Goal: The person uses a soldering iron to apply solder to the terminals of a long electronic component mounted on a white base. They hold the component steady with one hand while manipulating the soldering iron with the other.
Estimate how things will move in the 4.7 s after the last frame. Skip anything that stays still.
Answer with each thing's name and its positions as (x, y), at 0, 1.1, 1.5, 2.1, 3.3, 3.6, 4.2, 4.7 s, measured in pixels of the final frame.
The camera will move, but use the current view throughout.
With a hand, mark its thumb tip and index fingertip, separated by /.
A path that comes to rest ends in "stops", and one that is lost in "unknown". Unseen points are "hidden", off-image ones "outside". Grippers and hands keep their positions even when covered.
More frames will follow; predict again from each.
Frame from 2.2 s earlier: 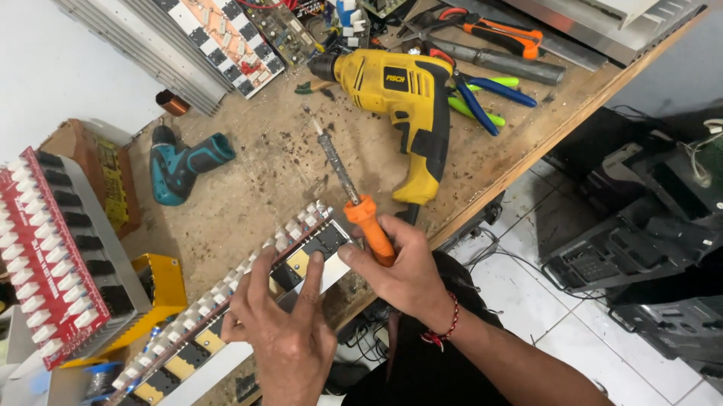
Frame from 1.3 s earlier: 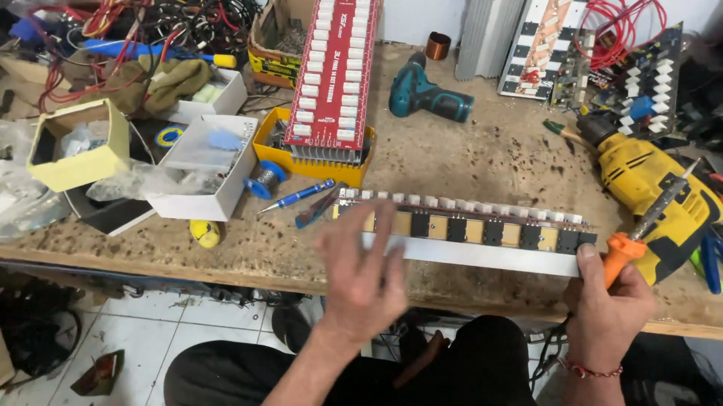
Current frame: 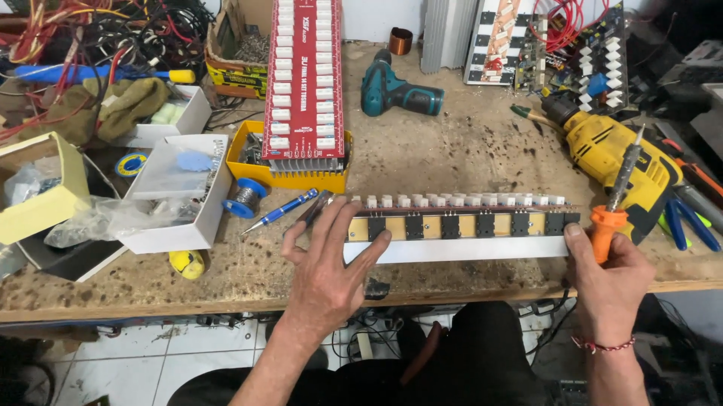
orange-handled soldering iron: (609, 217) (620, 216) (502, 235) (469, 220) (466, 231) (466, 232) (473, 233) (472, 232)
long circuit board on a white-silver heatsink base: (458, 229) (455, 232) (444, 229) (441, 227) (442, 227) (442, 227) (447, 227) (449, 228)
right hand: (573, 228)/(579, 241) (593, 240)/(608, 259) (525, 250)/(524, 219) (491, 232)/(473, 196) (510, 245)/(480, 226) (507, 249)/(480, 227) (513, 246)/(488, 231) (516, 241)/(487, 230)

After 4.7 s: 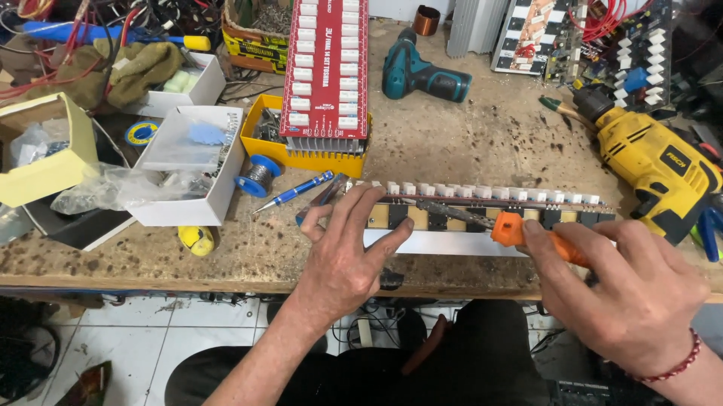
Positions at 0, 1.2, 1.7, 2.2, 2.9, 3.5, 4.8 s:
long circuit board on a white-silver heatsink base: (479, 222) (477, 221) (479, 220) (480, 221) (480, 221) (479, 220) (505, 220)
left hand: (360, 234)/(408, 222) (368, 225)/(406, 226) (366, 232)/(408, 224) (369, 227)/(408, 229) (370, 231)/(408, 225) (366, 233)/(406, 225) (394, 231)/(424, 222)
right hand: (556, 241)/(524, 227) (562, 242)/(526, 226) (562, 243)/(539, 226) (567, 247)/(530, 228) stops

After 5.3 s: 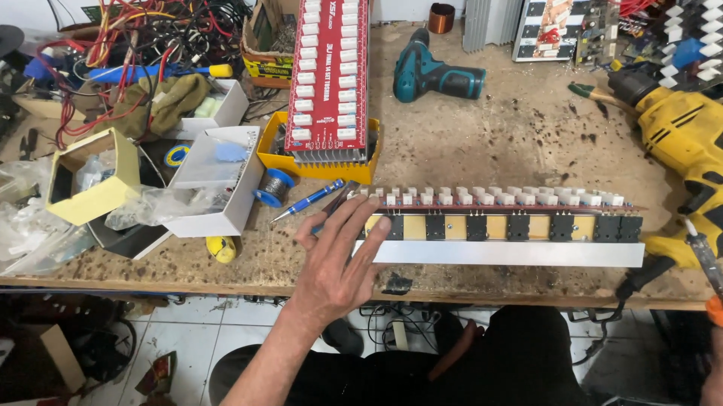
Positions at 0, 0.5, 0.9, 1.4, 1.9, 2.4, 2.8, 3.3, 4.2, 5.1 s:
orange-handled soldering iron: hidden outside (714, 313) (678, 238) (684, 241) (687, 240) (689, 230) (685, 231) (530, 226) (505, 179)
long circuit board on a white-silver heatsink base: (490, 227) (479, 230) (480, 229) (484, 230) (490, 233) (487, 232) (487, 226) (484, 227) (458, 238) (443, 239)
left hand: (388, 258)/(395, 224) (362, 250)/(389, 239) (374, 247)/(389, 237) (390, 251)/(393, 235) (366, 263)/(299, 228) (365, 245)/(329, 213) (360, 233)/(320, 205) (356, 229)/(333, 207) (351, 232)/(321, 211) (350, 234)/(321, 216)

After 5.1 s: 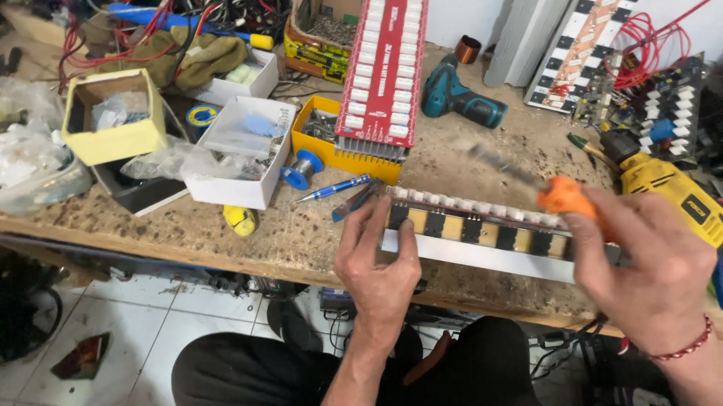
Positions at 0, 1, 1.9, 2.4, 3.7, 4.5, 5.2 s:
orange-handled soldering iron: (558, 194) (680, 228) (504, 223) (497, 224) (506, 230) (502, 233) (499, 237)
right hand: (574, 205)/(587, 187) (659, 246)/(669, 238) (521, 247)/(520, 210) (514, 241)/(514, 209) (527, 236)/(526, 220) (544, 246)/(521, 228) (541, 256)/(520, 235)

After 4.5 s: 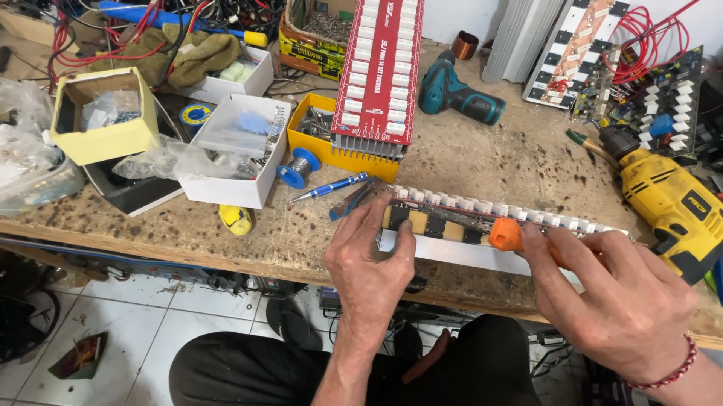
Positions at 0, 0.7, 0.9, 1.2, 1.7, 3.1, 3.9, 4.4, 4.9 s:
orange-handled soldering iron: (504, 233) (501, 237) (498, 234) (497, 234) (498, 233) (511, 236) (583, 231) (588, 228) (592, 223)
long circuit board on a white-silver heatsink base: (502, 237) (503, 238) (503, 237) (503, 238) (505, 239) (505, 239) (511, 236) (515, 240) (524, 242)
left hand: (403, 222)/(390, 194) (402, 223)/(390, 195) (402, 223)/(390, 196) (403, 224)/(390, 197) (403, 223)/(389, 197) (404, 223)/(392, 197) (408, 222)/(393, 192) (397, 242)/(377, 198) (416, 242)/(425, 230)
right hand: (547, 247)/(524, 228) (544, 256)/(523, 235) (539, 253)/(517, 230) (532, 243)/(518, 231) (539, 250)/(518, 231) (555, 255)/(533, 231) (587, 250)/(613, 236) (593, 241)/(615, 234) (593, 236)/(616, 232)

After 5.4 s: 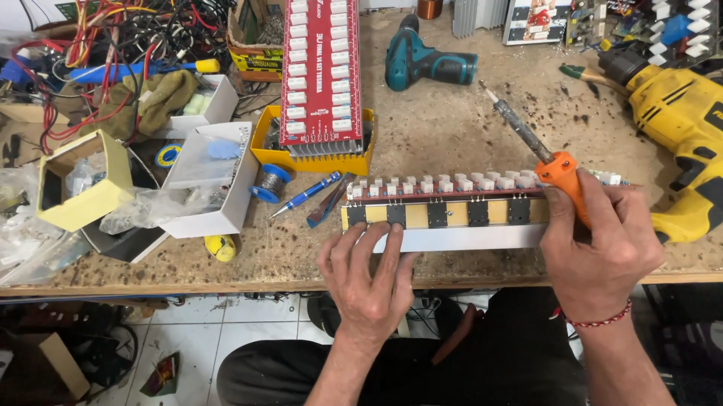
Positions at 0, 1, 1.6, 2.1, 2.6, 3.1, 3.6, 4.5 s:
orange-handled soldering iron: (556, 168) (556, 166) (555, 172) (562, 180) (567, 182) outside (706, 199) (696, 185)
long circuit board on a white-silver heatsink base: (483, 213) (483, 211) (478, 213) (489, 215) (493, 216) (469, 218) (485, 207) (480, 208)
left hand: (417, 248)/(397, 228) (410, 242)/(409, 221) (362, 247)/(403, 226) (426, 235)/(455, 227) (423, 244)/(434, 232) (429, 268)/(430, 233) (425, 250)/(430, 228) (427, 225)/(447, 217)
right hand: (559, 180)/(582, 171) (557, 178)/(583, 169) (558, 188)/(585, 173) (562, 192)/(590, 180) (570, 198)/(596, 183) (677, 192)/(654, 176) (617, 203)/(627, 174) (608, 204)/(625, 181)

